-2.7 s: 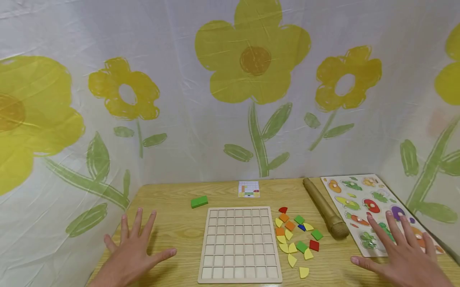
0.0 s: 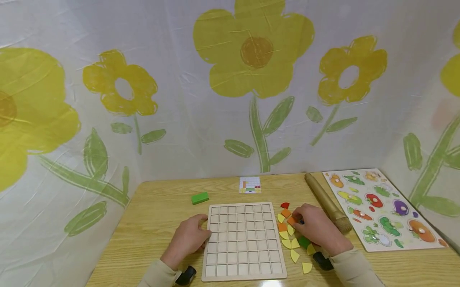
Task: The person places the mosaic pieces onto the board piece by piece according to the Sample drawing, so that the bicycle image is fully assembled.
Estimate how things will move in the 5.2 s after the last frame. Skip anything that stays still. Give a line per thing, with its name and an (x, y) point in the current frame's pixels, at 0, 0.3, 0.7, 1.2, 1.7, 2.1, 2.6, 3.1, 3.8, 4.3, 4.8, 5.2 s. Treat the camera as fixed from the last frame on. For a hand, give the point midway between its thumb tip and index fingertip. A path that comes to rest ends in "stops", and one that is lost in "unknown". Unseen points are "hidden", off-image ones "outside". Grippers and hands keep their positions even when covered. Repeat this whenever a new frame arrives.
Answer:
orange square mosaic tile: (292, 221) (292, 221) (292, 221) (293, 220) (259, 217) (229, 221) (223, 226) stops
right hand: (284, 221) (284, 221) (283, 221) (285, 221) (252, 218) (223, 221) (218, 224) (217, 224) (238, 218) (276, 214) stops

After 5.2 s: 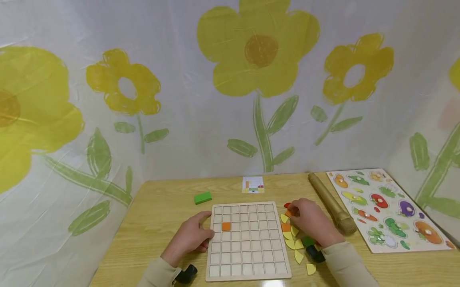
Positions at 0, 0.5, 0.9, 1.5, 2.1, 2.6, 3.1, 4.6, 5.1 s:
orange square mosaic tile: (291, 213) (291, 214) (291, 214) (276, 218) (235, 229) (225, 237) stops
right hand: (283, 215) (286, 214) (285, 215) (270, 218) (231, 228) (221, 234) (220, 234) (255, 222) (278, 225)

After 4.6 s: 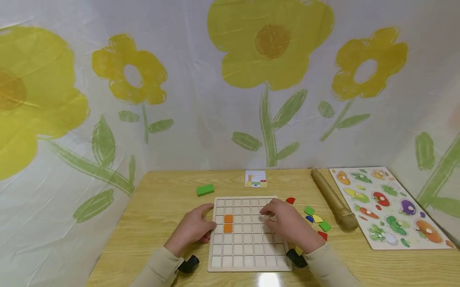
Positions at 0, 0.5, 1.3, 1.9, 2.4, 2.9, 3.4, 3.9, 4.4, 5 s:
orange square mosaic tile: (287, 222) (287, 222) (287, 222) (289, 221) (289, 219) (270, 224) (234, 233) (228, 237) stops
right hand: (257, 216) (280, 220) (281, 221) (282, 221) (281, 220) (263, 223) (229, 231) (223, 235) stops

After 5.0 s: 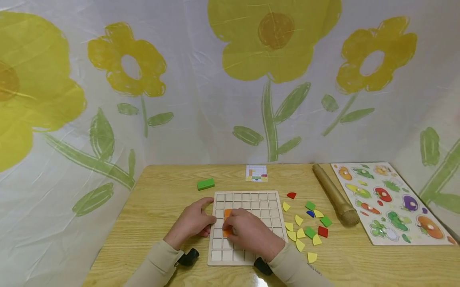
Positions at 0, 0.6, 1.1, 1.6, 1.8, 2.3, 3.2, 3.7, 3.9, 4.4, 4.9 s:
yellow quarter-circle mosaic tile: (318, 214) (318, 214) (318, 214) (320, 214) (319, 214) (318, 212) (262, 206) (242, 213) (241, 214) stops
right hand: (222, 231) (262, 217) (307, 212) (306, 213) (305, 214) (302, 213) (253, 207) (235, 214) (233, 214) stops

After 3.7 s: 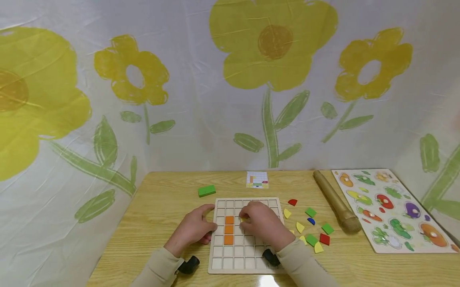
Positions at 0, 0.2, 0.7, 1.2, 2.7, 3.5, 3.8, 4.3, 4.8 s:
right hand: (236, 220) (233, 220) (230, 219) (231, 219) (282, 225) (295, 223) (291, 224) stops

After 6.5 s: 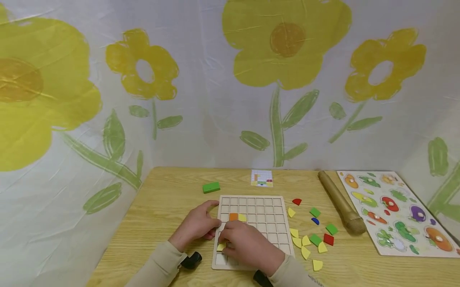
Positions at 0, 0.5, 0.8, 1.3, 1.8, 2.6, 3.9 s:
right hand: (217, 245) (217, 246) (217, 246) (221, 244) (266, 239) (299, 241) (296, 242)

